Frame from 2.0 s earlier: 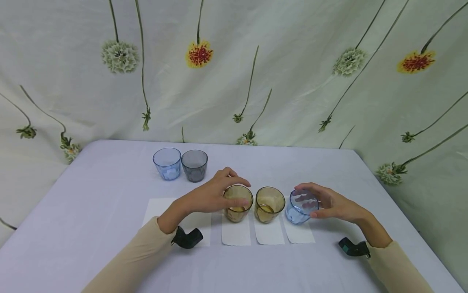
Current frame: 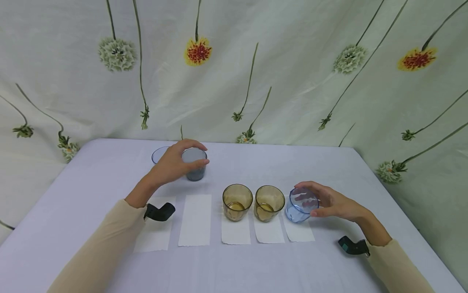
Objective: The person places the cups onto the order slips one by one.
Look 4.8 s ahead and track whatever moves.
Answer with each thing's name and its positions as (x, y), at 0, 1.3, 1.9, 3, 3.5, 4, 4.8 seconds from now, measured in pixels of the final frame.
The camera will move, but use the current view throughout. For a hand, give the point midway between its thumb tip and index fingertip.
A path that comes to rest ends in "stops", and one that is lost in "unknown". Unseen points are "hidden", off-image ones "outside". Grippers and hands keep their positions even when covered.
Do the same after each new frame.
gray glass cup: (194, 164) (194, 164) (194, 164) (194, 166) (195, 168) (198, 170) (200, 177)
left hand: (198, 157) (193, 158) (192, 159) (192, 161) (193, 163) (198, 167) (202, 174)

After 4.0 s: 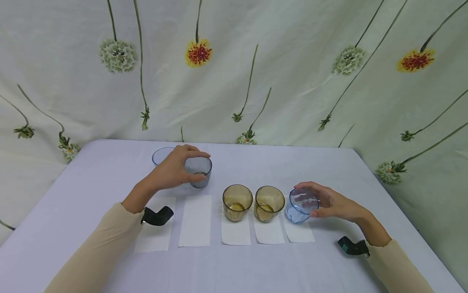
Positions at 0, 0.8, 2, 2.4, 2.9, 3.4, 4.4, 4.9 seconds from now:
gray glass cup: (198, 171) (201, 177) (198, 195) (197, 200) stops
left hand: (198, 168) (202, 175) (201, 196) (200, 201) (201, 204) (201, 205) (184, 162) (172, 151)

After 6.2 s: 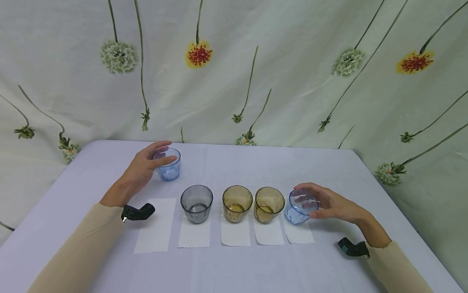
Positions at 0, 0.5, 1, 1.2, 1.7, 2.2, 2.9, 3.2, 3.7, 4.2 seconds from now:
blue glass cup: (167, 164) (167, 164) (167, 164) (168, 164) (167, 166) (163, 172) (154, 187) (152, 196) (151, 205) (152, 207)
left hand: (165, 150) (166, 153) (167, 154) (169, 155) (167, 157) (164, 163) (157, 180) (156, 189) (155, 197) (155, 199)

